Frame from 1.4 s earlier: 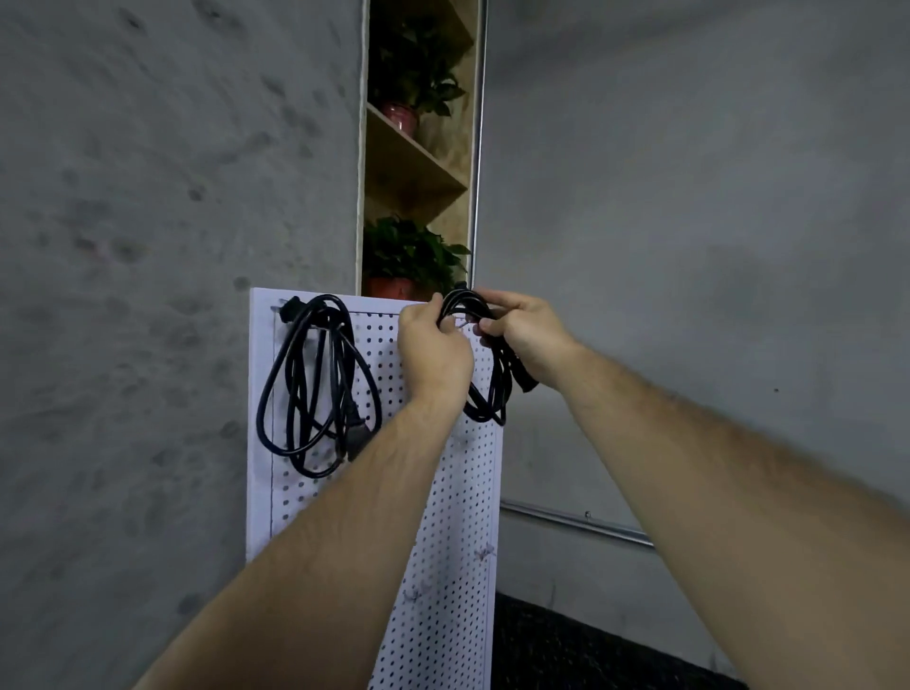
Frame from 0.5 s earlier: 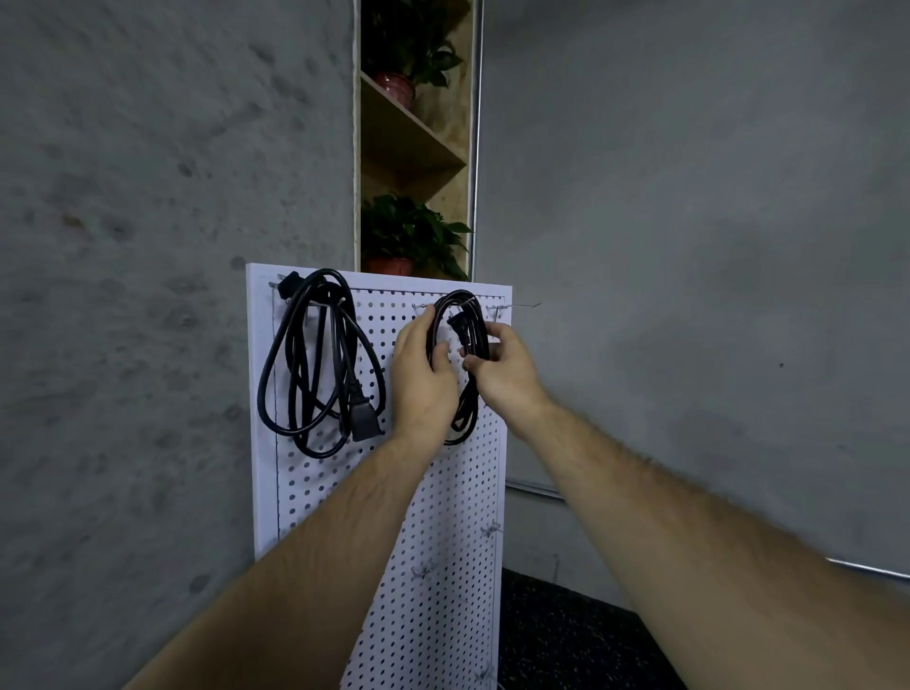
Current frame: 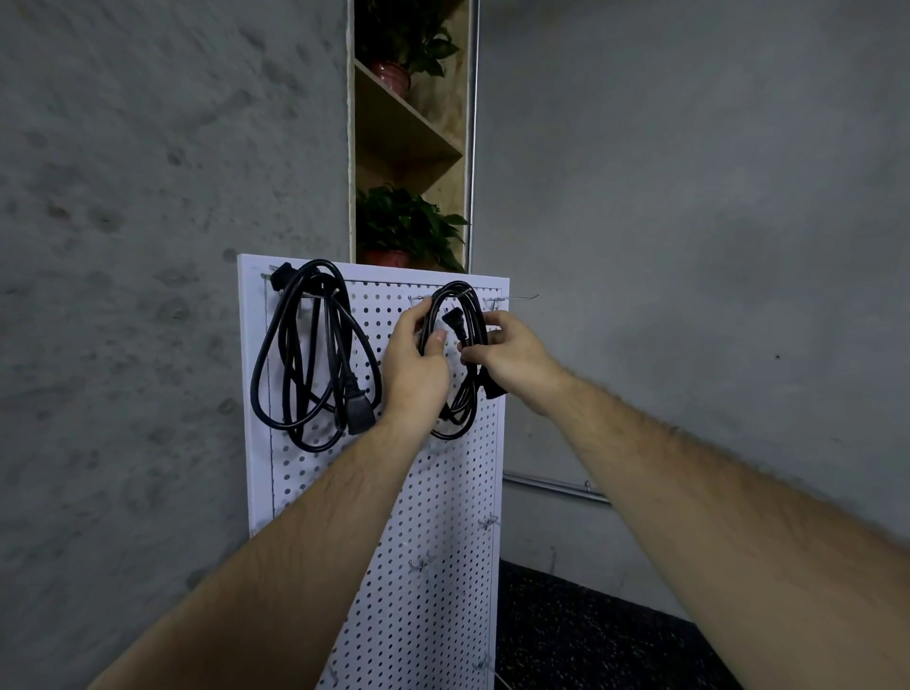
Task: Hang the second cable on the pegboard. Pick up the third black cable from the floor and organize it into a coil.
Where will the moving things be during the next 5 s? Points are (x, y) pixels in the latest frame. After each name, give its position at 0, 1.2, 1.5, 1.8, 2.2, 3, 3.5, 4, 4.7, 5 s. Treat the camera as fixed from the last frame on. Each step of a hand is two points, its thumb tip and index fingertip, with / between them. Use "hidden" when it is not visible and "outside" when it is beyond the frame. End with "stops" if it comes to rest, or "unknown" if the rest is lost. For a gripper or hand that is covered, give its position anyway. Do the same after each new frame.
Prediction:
left hand: (437, 330)/(434, 300) (449, 339)/(427, 300) (463, 358)/(437, 308) (533, 443)/(531, 400) outside outside outside outside outside outside
right hand: (463, 351)/(474, 323) (466, 368)/(465, 371) (491, 356)/(499, 332) (557, 438)/(546, 404) outside outside outside outside outside outside

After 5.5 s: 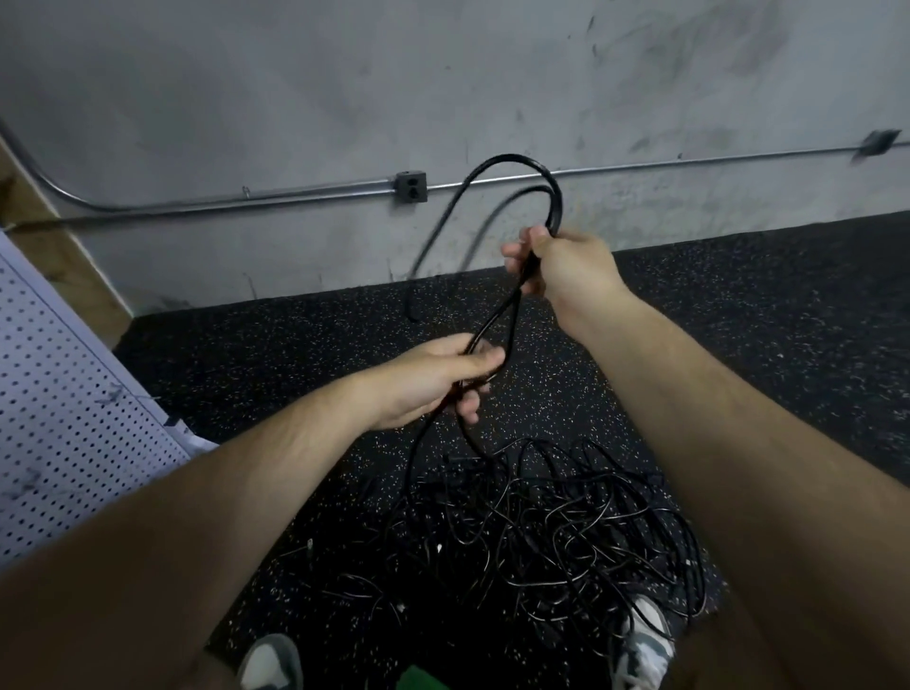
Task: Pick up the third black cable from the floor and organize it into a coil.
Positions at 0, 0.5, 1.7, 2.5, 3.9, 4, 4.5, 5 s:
long black power cable: (512, 299) (454, 317) (481, 312) (399, 262) (371, 294) (348, 284) (397, 286) (434, 305)
left hand: (501, 356)/(499, 371) (462, 274)/(474, 294) (384, 260)/(406, 281) (300, 226)/(330, 213) (319, 201)/(348, 207) (280, 192)/(315, 196) (363, 278)/(394, 279) (422, 285)/(440, 296)
right hand: (536, 234)/(520, 239) (505, 312)/(458, 325) (519, 328)/(531, 352) (465, 287)/(460, 307) (442, 344)/(458, 352) (462, 355)/(473, 384) (483, 259)/(476, 275) (488, 253)/(483, 267)

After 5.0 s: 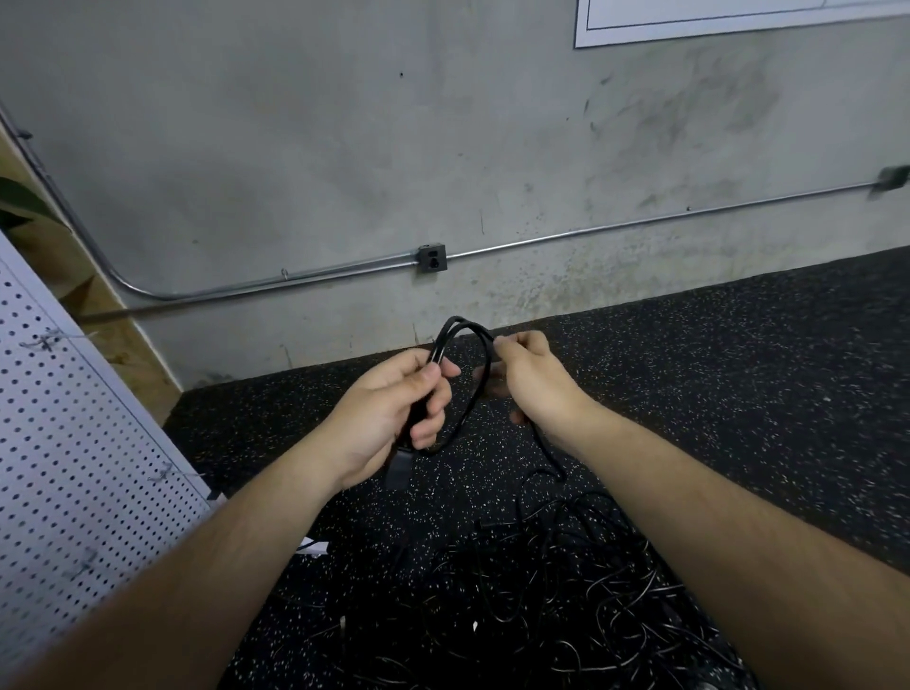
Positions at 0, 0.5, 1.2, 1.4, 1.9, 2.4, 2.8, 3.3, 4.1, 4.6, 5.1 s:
long black power cable: (452, 384) (475, 385) (490, 373) (498, 376) (490, 376) (483, 374) (394, 335) (387, 339) (488, 406) (491, 422) (449, 365)
left hand: (439, 369)/(457, 377) (470, 399)/(491, 404) (522, 409)/(523, 393) (523, 394)/(508, 356) (515, 381)/(520, 362) (459, 362)/(472, 364) (378, 326)/(391, 328) (375, 333)/(389, 329) (459, 377)/(469, 390) (466, 373)/(469, 415) (400, 321)/(415, 341)
right hand: (500, 333)/(497, 344) (453, 344)/(484, 342) (472, 310)/(480, 348) (486, 301)/(485, 346) (469, 306)/(473, 329) (459, 305)/(471, 343) (467, 462)/(459, 466) (519, 451)/(537, 464) (487, 340)/(514, 340) (490, 340)/(509, 352) (509, 339)/(487, 382)

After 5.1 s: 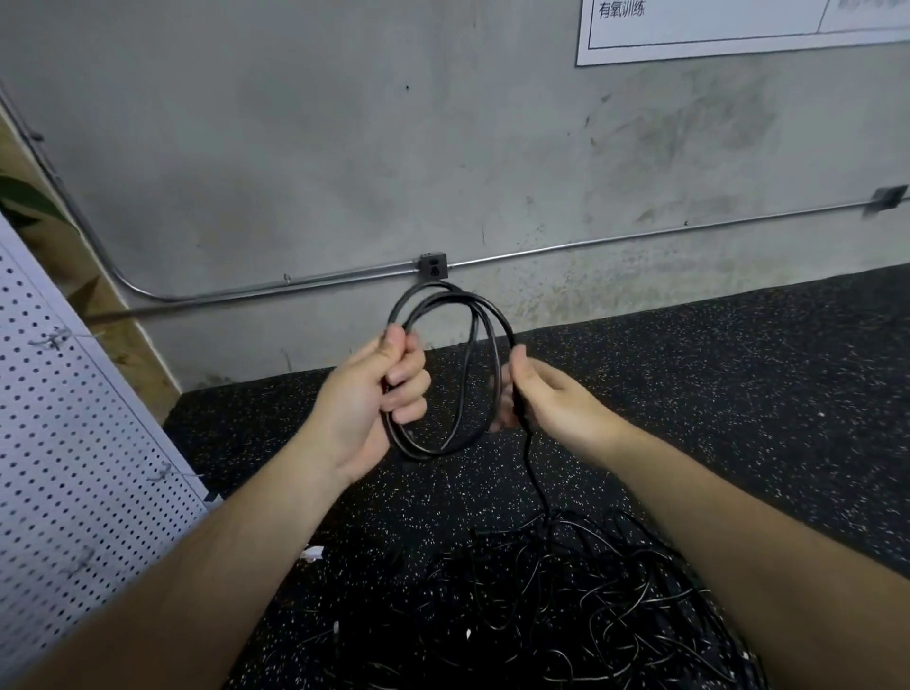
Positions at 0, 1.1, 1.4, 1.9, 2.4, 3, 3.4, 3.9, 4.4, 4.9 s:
long black power cable: (449, 371) (441, 360) (469, 389) (437, 373) (451, 393) (468, 393) (486, 397) (496, 377) (489, 381) (441, 352)
left hand: (403, 328)/(417, 348) (433, 351)/(443, 368) (444, 354)/(453, 380) (394, 325)/(418, 349) (423, 351)/(440, 369) (463, 354)/(459, 385) (484, 381)/(499, 355) (490, 390)/(489, 406) (497, 389)/(510, 371) (429, 328)/(451, 345)
right hand: (508, 347)/(485, 389) (429, 440)/(448, 437) (455, 385)/(501, 375) (521, 354)/(512, 364) (510, 344)/(500, 353) (488, 307)/(486, 321) (446, 344)/(475, 368) (474, 332)/(501, 361) (466, 317)/(476, 357) (456, 349)/(457, 341)

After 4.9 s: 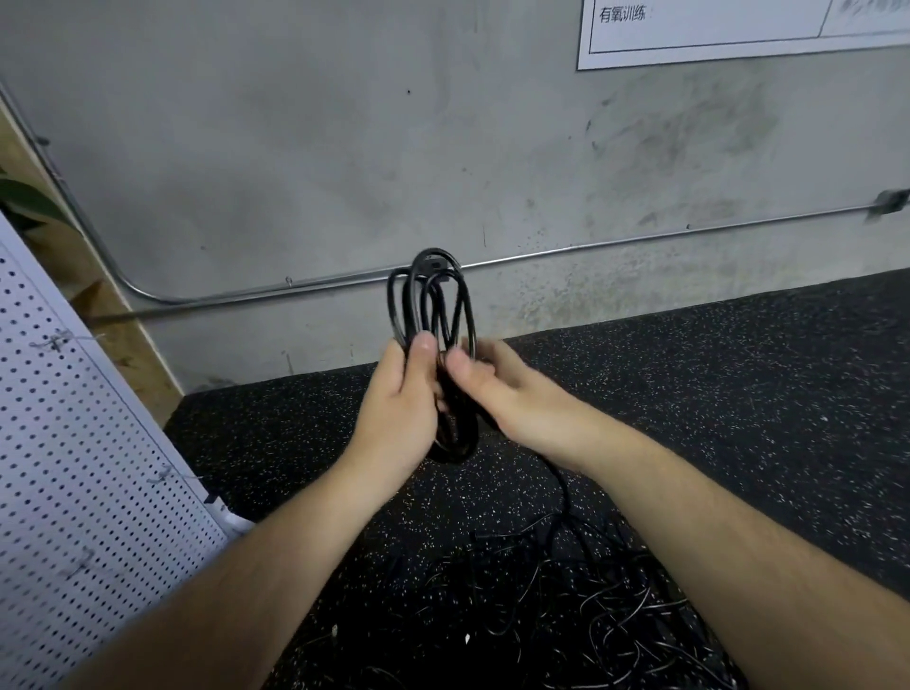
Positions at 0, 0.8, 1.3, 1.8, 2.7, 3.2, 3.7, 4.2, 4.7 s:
long black power cable: (438, 356) (400, 333) (391, 332) (392, 337) (420, 351) (459, 373) (402, 349) (457, 379) (483, 383)
left hand: (426, 331)/(448, 349) (369, 319)/(391, 346) (366, 313)/(389, 339) (370, 315)/(402, 327) (412, 349)/(430, 370) (422, 316)/(429, 357) (355, 294)/(376, 330) (421, 336)/(438, 370) (464, 364)/(472, 354)
right hand: (452, 353)/(454, 345) (499, 383)/(499, 389) (478, 411)/(467, 429) (461, 424)/(465, 425) (452, 413)/(425, 409) (489, 338)/(520, 346) (486, 392)/(467, 412) (496, 327)/(481, 347) (452, 340)/(501, 357)

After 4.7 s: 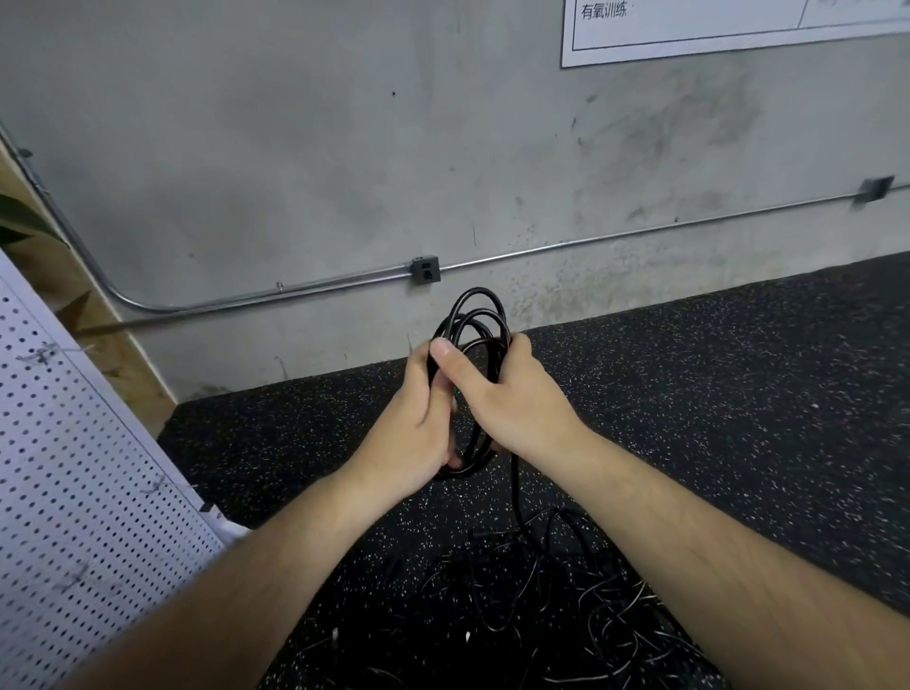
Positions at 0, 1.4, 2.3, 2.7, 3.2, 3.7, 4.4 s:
long black power cable: (469, 381) (487, 418) (460, 415) (482, 431) (497, 420) (478, 409) (465, 379)
left hand: (449, 362)/(458, 352) (455, 450)/(466, 439) (515, 425)/(504, 423) (530, 497)/(523, 488) (522, 437)/(515, 457) (474, 393)/(485, 387) (439, 358)/(470, 383)
right hand: (436, 340)/(487, 355) (532, 370)/(513, 354) (447, 390)/(439, 336) (439, 334)/(447, 352) (473, 311)/(491, 343) (460, 326)/(465, 337) (479, 312)/(472, 335)

